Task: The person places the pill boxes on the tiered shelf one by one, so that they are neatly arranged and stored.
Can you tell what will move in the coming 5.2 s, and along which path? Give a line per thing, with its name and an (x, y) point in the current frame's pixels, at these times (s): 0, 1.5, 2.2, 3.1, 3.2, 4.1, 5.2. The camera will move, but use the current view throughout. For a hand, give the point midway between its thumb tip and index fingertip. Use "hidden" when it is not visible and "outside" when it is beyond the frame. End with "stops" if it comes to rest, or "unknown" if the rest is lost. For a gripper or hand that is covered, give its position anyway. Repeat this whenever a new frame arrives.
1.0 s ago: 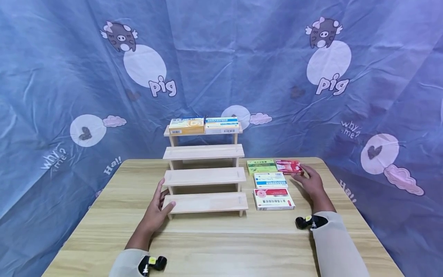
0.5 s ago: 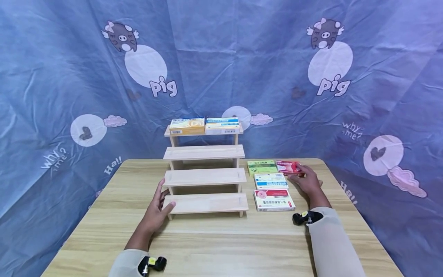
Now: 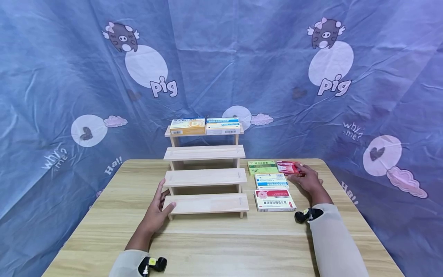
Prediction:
small red pill box: (289, 168) (296, 164) (296, 155) (292, 147) (291, 147) (274, 143) (250, 141)
right hand: (299, 170) (308, 168) (308, 159) (304, 151) (303, 151) (286, 148) (261, 146)

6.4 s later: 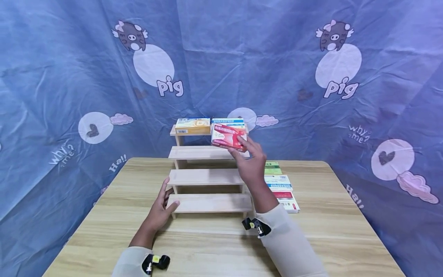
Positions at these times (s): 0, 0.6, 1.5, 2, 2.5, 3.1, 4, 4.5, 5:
small red pill box: (229, 138) (207, 143) (193, 148) (189, 149) stops
right hand: (238, 142) (215, 147) (200, 152) (196, 151) (194, 151) (194, 152) (194, 152) (196, 152) (203, 154)

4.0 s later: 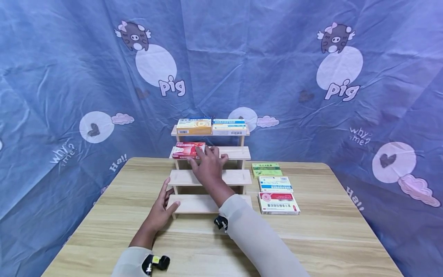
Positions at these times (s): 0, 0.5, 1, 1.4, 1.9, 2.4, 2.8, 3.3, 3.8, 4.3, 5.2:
right hand: (195, 152) (197, 152) (204, 154) (211, 156) (225, 159) (246, 161) (261, 168) (275, 179) (289, 187) (288, 196) (289, 205)

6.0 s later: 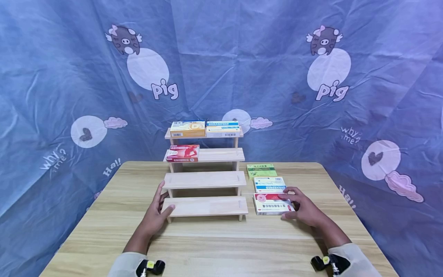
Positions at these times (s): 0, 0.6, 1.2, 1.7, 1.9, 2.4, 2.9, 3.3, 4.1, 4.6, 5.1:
white pill box with red band: (273, 204) (274, 206) (274, 206) (274, 205) (275, 205) (276, 205) (277, 202) (277, 198) (280, 187) (276, 182) (274, 181)
right hand: (286, 208) (285, 209) (287, 211) (287, 212) (287, 212) (287, 211) (291, 208) (292, 202) (293, 192) (291, 191) (290, 189)

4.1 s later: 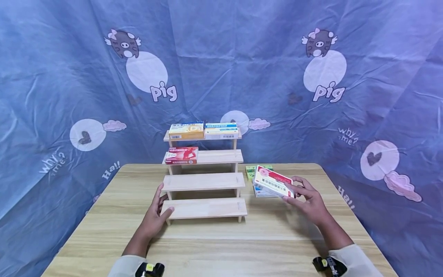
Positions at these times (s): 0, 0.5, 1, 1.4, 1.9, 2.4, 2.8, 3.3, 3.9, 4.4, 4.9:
white pill box with red band: (274, 182) (271, 179) (270, 177) (269, 176) (265, 172) (261, 161) (253, 151) (237, 149) (225, 153) stops
right hand: (292, 193) (289, 191) (288, 189) (288, 188) (284, 184) (280, 172) (270, 161) (254, 156) (242, 157) (239, 157) (238, 156)

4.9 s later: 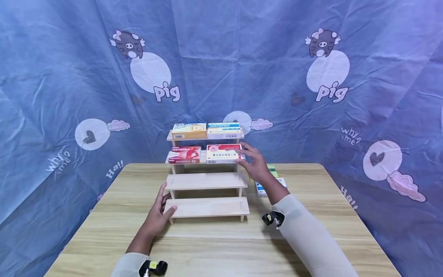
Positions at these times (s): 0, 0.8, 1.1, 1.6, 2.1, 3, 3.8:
right hand: (241, 155) (240, 155) (239, 155) (248, 152) (259, 158) (275, 167) (280, 173)

